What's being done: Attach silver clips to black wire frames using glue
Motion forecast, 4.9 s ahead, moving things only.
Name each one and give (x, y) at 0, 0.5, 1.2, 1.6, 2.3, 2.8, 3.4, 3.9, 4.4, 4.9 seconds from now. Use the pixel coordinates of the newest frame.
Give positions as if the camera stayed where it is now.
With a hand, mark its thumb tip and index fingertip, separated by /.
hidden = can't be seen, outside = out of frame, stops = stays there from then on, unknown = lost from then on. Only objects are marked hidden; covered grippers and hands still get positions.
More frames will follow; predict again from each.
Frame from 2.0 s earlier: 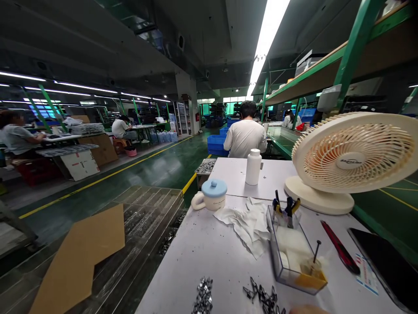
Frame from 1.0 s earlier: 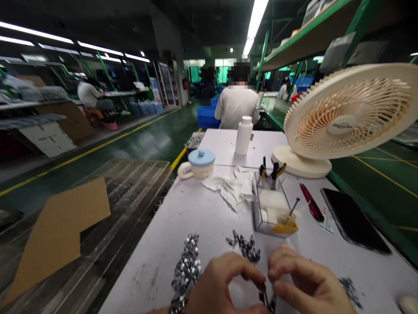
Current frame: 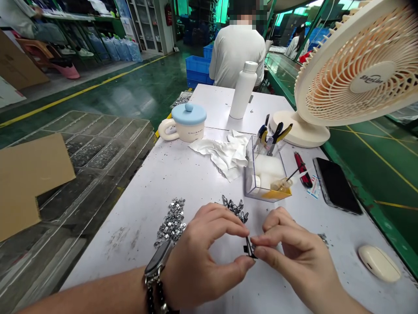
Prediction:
black wire frame: (250, 249) (249, 249) (249, 246) (250, 248) (255, 253) (257, 253) (256, 254) (259, 258) (258, 258) (255, 255)
left hand: (248, 257)/(251, 239) (249, 255)/(252, 241) (248, 252)/(252, 241) (251, 258)/(250, 242) (260, 270)/(250, 244) (260, 262)/(249, 240) (256, 265)/(250, 244) (260, 271)/(252, 245) (259, 272)/(257, 248) (252, 264)/(255, 247)
right hand: (255, 247)/(254, 247) (252, 246)/(252, 246) (250, 247)/(251, 247) (256, 243)/(251, 247) (256, 247)/(257, 247) (267, 246)/(255, 245) (267, 252)/(254, 252) (266, 235)/(262, 247) (254, 249)/(255, 258) (253, 243)/(260, 259)

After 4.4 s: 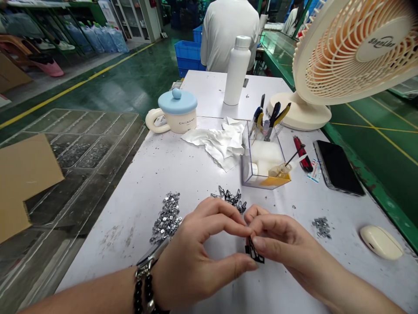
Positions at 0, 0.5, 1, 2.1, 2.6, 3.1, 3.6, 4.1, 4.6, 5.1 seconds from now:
black wire frame: (254, 249) (251, 247) (249, 244) (247, 241) (249, 243) (249, 243) stops
left hand: (256, 264)/(253, 240) (248, 256)/(250, 239) (241, 244)/(251, 235) (244, 241)/(248, 232) (246, 243)/(248, 233) (246, 245)/(247, 234) (246, 243)/(248, 234) (247, 244)/(248, 234) (245, 241)/(248, 232) (245, 240)/(248, 233)
right hand: (250, 240)/(252, 249) (249, 234)/(257, 250) (248, 232)/(253, 245) (247, 231)/(247, 239) (246, 231)/(249, 241) (248, 231)/(248, 239) (248, 230)/(248, 242) (246, 230)/(246, 239) (247, 231)/(246, 238) (246, 231)/(242, 236)

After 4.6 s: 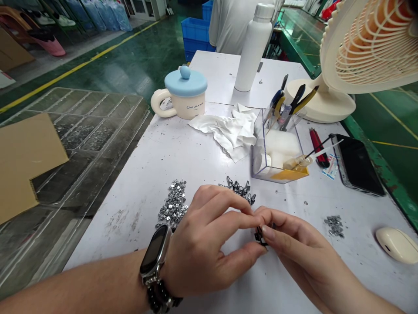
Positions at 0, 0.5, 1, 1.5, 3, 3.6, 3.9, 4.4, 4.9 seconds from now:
black wire frame: (261, 236) (260, 235) (261, 238) (260, 236) (266, 238) (262, 240) (260, 240) (260, 245) (259, 248)
left hand: (260, 236)/(264, 226) (259, 234)/(263, 228) (262, 239)/(262, 229) (258, 234)/(261, 228) (260, 235)/(265, 228) (259, 239)/(268, 231) (254, 238)/(268, 233) (254, 241)/(266, 236) (262, 248)/(267, 239)
right hand: (261, 225)/(258, 232) (259, 225)/(254, 229) (260, 227)/(254, 230) (262, 226)/(257, 229) (266, 236)/(260, 236) (261, 236)/(255, 236) (262, 236)/(256, 235) (265, 240)/(259, 222) (266, 244)/(262, 227)

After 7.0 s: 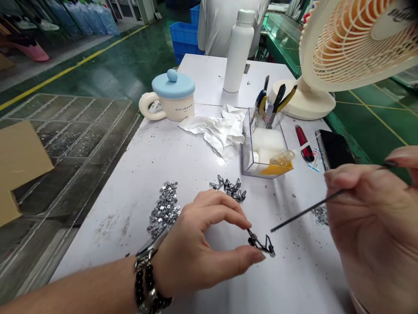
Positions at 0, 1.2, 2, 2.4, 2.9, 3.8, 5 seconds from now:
black wire frame: (261, 244) (262, 246) (255, 227) (355, 181) outside (283, 213) (252, 215)
thin black glue applicator stick: (327, 200) (357, 147) (304, 151) stops
left hand: (262, 257)/(254, 231) (252, 250)/(257, 232) (240, 235)/(246, 211) (236, 202)/(244, 194) (318, 214)/(311, 212) (266, 221)/(278, 203) (242, 217)/(243, 201)
right hand: (353, 176)/(393, 153) (372, 141)/outside (262, 235)/(270, 213) (351, 191)/(389, 167) outside (312, 227)/(321, 215) (282, 232)/(274, 226)

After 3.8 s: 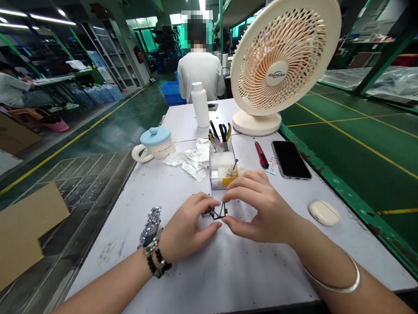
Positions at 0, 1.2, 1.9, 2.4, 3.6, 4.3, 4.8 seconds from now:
black wire frame: (219, 212) (198, 217) (199, 221) (200, 220) (203, 224) stops
small silver clip: hidden (237, 230) (219, 223) (211, 221) (210, 221) hidden hidden
left hand: (217, 222)/(223, 206) (194, 221)/(192, 209) (195, 225)/(195, 217) (196, 222)/(196, 216) (197, 225)/(196, 220) (199, 227)/(198, 222) (199, 232)/(198, 218)
right hand: (229, 216)/(227, 206) (241, 232)/(236, 228) (224, 226)/(218, 222) (215, 224)/(212, 218) (214, 222)/(210, 218) (212, 229)/(215, 218) (212, 234)/(209, 214)

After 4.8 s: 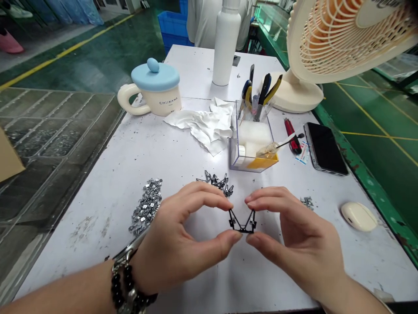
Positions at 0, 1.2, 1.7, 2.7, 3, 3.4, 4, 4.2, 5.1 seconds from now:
black wire frame: (242, 223) (242, 247) (252, 255) (252, 268) (250, 270) (238, 268) (229, 242) (229, 240) (239, 260)
thin black glue applicator stick: (289, 142) (289, 142) (289, 142) (289, 142) (289, 142) (284, 143) (290, 190) (280, 197) (298, 151)
left hand: (231, 230)/(233, 212) (249, 242)/(243, 241) (253, 256)/(247, 248) (254, 273)/(240, 254) (251, 268)/(242, 257) (240, 261)/(233, 254) (231, 236)/(226, 234) (231, 235)/(225, 233) (240, 260)/(232, 253)
right hand: (248, 234)/(251, 209) (248, 248)/(243, 233) (260, 249)/(251, 236) (256, 265)/(255, 258) (286, 214)/(292, 185) (300, 142)/(290, 129) (327, 159)/(337, 152) (307, 160)/(328, 155) unknown

